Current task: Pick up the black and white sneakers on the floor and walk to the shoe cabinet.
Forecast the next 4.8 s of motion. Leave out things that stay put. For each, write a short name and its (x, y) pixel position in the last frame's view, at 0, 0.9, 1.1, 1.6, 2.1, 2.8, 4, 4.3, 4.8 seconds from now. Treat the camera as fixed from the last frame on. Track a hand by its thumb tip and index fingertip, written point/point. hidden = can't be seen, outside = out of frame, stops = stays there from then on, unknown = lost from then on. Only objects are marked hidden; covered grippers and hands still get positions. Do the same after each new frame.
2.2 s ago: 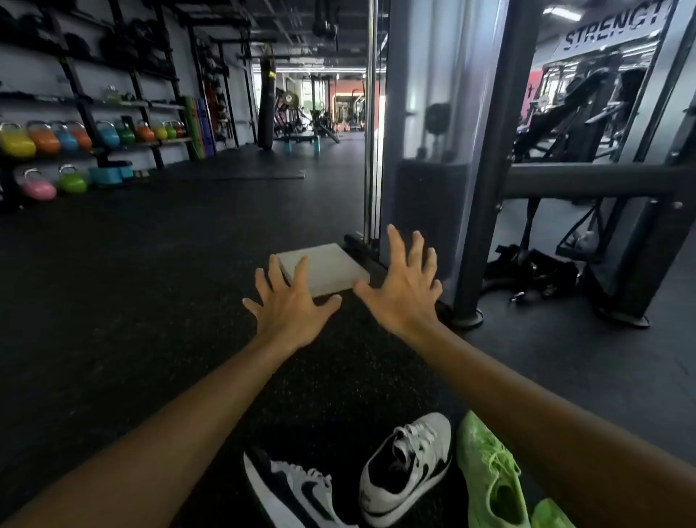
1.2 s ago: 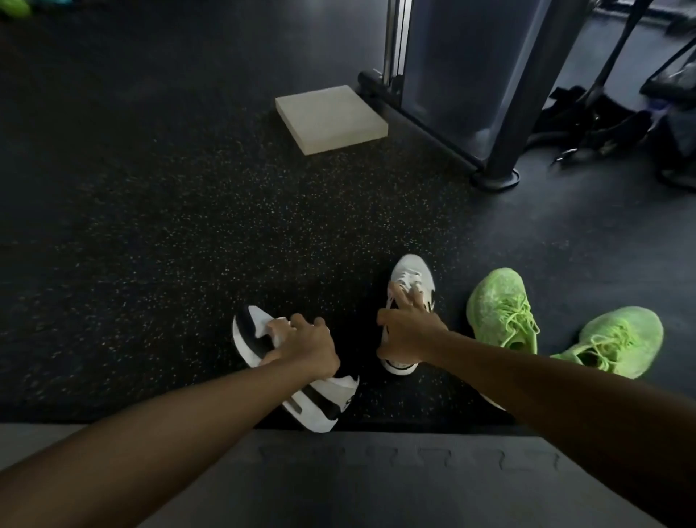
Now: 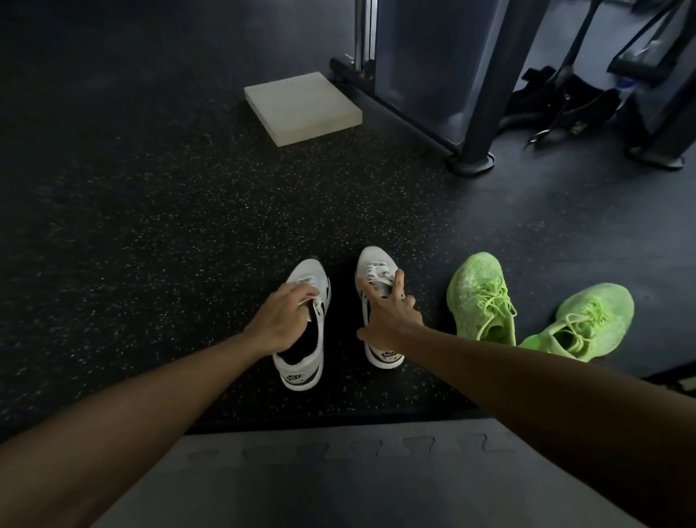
black and white sneaker: (303, 324) (298, 320) (285, 299) hidden hidden hidden hidden hidden hidden
black and white sneaker: (380, 306) (379, 306) (379, 294) (373, 110) hidden hidden hidden hidden hidden
left hand: (303, 306)/(318, 287) (328, 336)/(319, 302) (319, 312)/(309, 278) (286, 240)/(258, 191) unknown
right hand: (360, 334)/(360, 275) (361, 327)/(365, 284) (362, 312)/(369, 270) (340, 230)/(355, 146) unknown

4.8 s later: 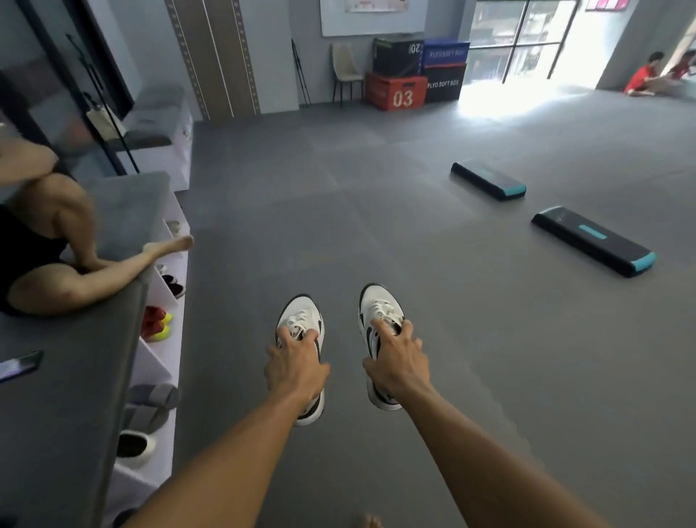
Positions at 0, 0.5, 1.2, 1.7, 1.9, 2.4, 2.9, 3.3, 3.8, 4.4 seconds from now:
black and white sneaker: (301, 355) (268, 236) (263, 149) (260, 128) (260, 118) (258, 104) (255, 92) (251, 85) (240, 79) (222, 79)
black and white sneaker: (383, 344) (318, 225) (300, 143) (288, 121) (288, 114) (279, 97) (273, 91) (268, 83) (256, 77) (235, 73)
left hand: (323, 362)/(313, 339) (281, 235)/(275, 222) (273, 148)/(268, 142) (267, 124)/(264, 121) (267, 115)/(264, 112) (265, 102)/(261, 100) (261, 90)/(258, 88) (257, 82)/(252, 80) (246, 77)/(242, 76) (226, 76)/(223, 76)
right hand: (373, 359)/(373, 322) (309, 232)/(311, 214) (296, 149)/(296, 139) (285, 124)/(286, 117) (284, 117)/(285, 110) (276, 100)/(276, 95) (271, 92)/(272, 89) (265, 84)/(265, 81) (253, 78)/(254, 75) (233, 74)/(231, 71)

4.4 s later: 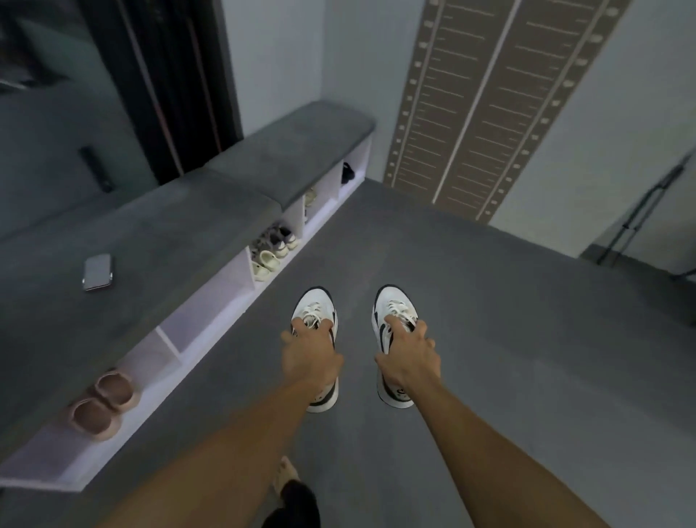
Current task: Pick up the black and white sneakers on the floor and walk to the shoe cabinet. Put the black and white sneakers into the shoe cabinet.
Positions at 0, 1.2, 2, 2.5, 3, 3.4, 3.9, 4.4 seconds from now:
black and white sneaker: (315, 346) (223, 283) (198, 329) (178, 335) (173, 332) (178, 327) (187, 306) hidden
black and white sneaker: (396, 344) (252, 263) (216, 313) (194, 318) (190, 317) (193, 313) (197, 295) hidden
left hand: (335, 353)/(328, 330) (236, 268)/(217, 269) (208, 322)/(195, 322) (185, 324)/(175, 326) (178, 321)/(171, 322) (196, 322)/(178, 318) (193, 318)/(181, 327) (82, 338)/(49, 358)
right hand: (383, 353)/(389, 319) (240, 268)/(230, 257) (211, 320)/(204, 309) (193, 325)/(182, 313) (185, 323)/(176, 312) (199, 327)/(187, 317) (203, 316)/(205, 314) (100, 312)/(96, 319)

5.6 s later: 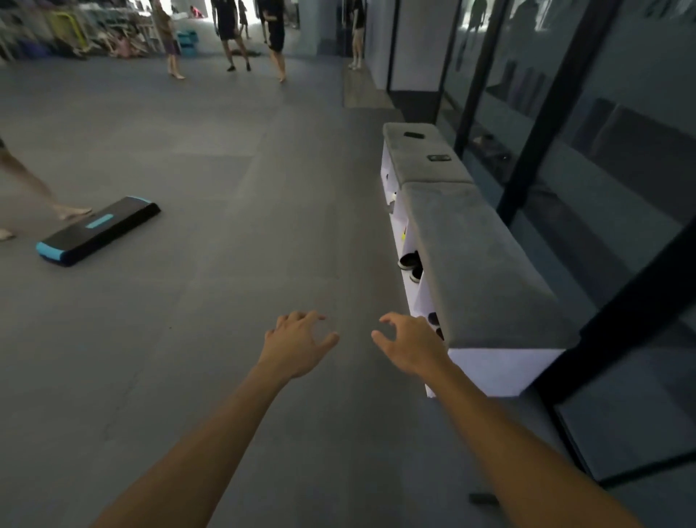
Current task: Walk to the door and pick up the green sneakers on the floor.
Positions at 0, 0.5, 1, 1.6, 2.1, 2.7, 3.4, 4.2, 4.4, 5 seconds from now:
left hand: (338, 332)/(324, 317) (335, 208)/(326, 206) (342, 162)/(334, 163) (349, 122)/(343, 124) (351, 99)/(344, 101) (354, 86)/(350, 87) (365, 72)/(363, 74) (395, 72)/(396, 75) (404, 71)/(407, 73) (423, 84)/(426, 88)
right hand: (373, 332)/(380, 321) (354, 212)/(360, 212) (360, 161)/(361, 160) (358, 128)/(362, 128) (356, 102)/(359, 102) (360, 89)/(363, 90) (368, 74)/(372, 76) (399, 73)/(404, 75) (407, 72)/(412, 75) (427, 86)/(431, 89)

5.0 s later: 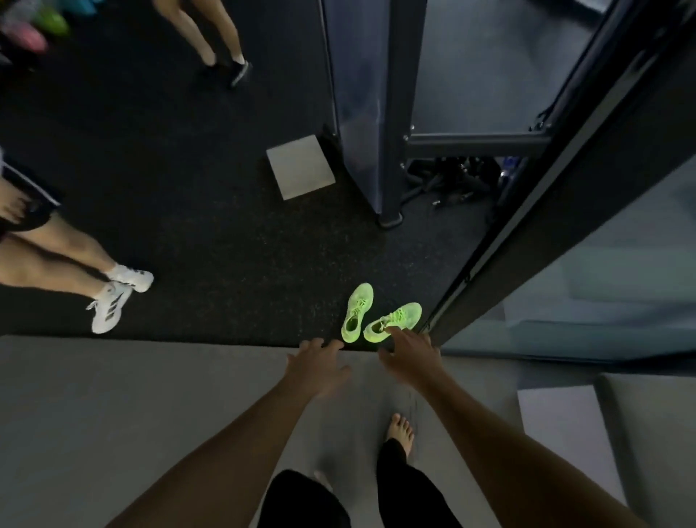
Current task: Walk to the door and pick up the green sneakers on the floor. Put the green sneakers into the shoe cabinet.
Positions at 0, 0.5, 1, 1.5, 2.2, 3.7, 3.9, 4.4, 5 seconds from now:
neon green sneaker: (357, 311) (357, 311) (357, 311) (353, 314) (341, 313) (334, 290) (322, 292) (303, 329) outside
neon green sneaker: (394, 322) (394, 322) (390, 323) (388, 321) (368, 315) (365, 288) (358, 285) (365, 338) outside
left hand: (350, 364)/(340, 342) (361, 329)/(359, 309) (361, 334)/(365, 315) (359, 330)/(357, 312) (354, 327)/(350, 309) (345, 309)/(340, 293) (337, 314)/(330, 294) (318, 364)/(320, 330) outside
right hand: (380, 347)/(387, 326) (367, 324)/(375, 312) (368, 320)/(379, 315) (371, 327)/(380, 318) (359, 331)/(361, 309) (350, 311)/(358, 291) (340, 314)/(350, 289) (337, 361)/(358, 328) outside

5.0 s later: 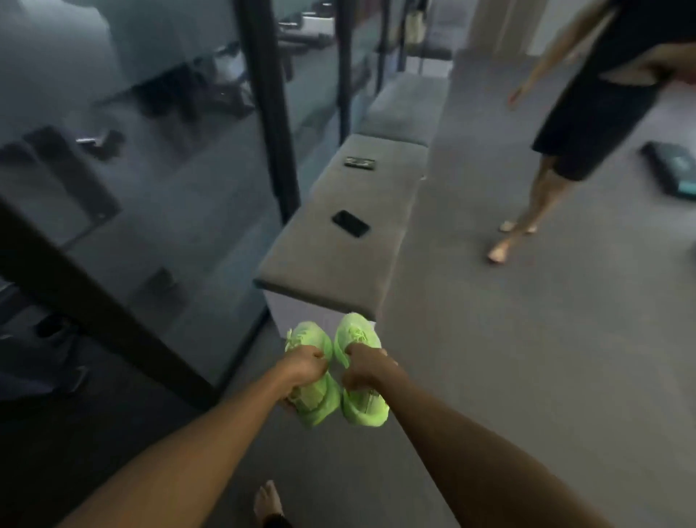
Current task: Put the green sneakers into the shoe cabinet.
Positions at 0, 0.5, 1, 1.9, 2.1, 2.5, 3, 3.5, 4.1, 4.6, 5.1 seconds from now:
neon green sneaker: (311, 372) (466, 270) (615, 212) (654, 110) (641, 91) (607, 70) (584, 44) (566, 27) (555, 11) outside outside
neon green sneaker: (361, 368) (500, 301) (663, 240) outside (687, 103) (635, 74) (607, 50) (584, 32) (569, 17) (555, 4) outside
left hand: (327, 361)/(326, 362) (476, 297)/(473, 285) (598, 245)/(608, 233) (648, 133)/(652, 124) (637, 112)/(639, 104) (606, 87)/(607, 80) (583, 60)/(584, 54) (566, 40)/(566, 34) (554, 22)/(554, 17) (544, 10)/(544, 5) (536, 3)/outside
right hand: (344, 376)/(347, 354) (493, 310)/(495, 290) (639, 259)/(647, 241) (687, 145)/(689, 132) (676, 120)/(674, 108) (632, 88)/(629, 79) (603, 62)/(602, 54) (579, 42)/(579, 36) (564, 25)/(565, 20) (551, 12)/(551, 7) (544, 4)/(543, 1)

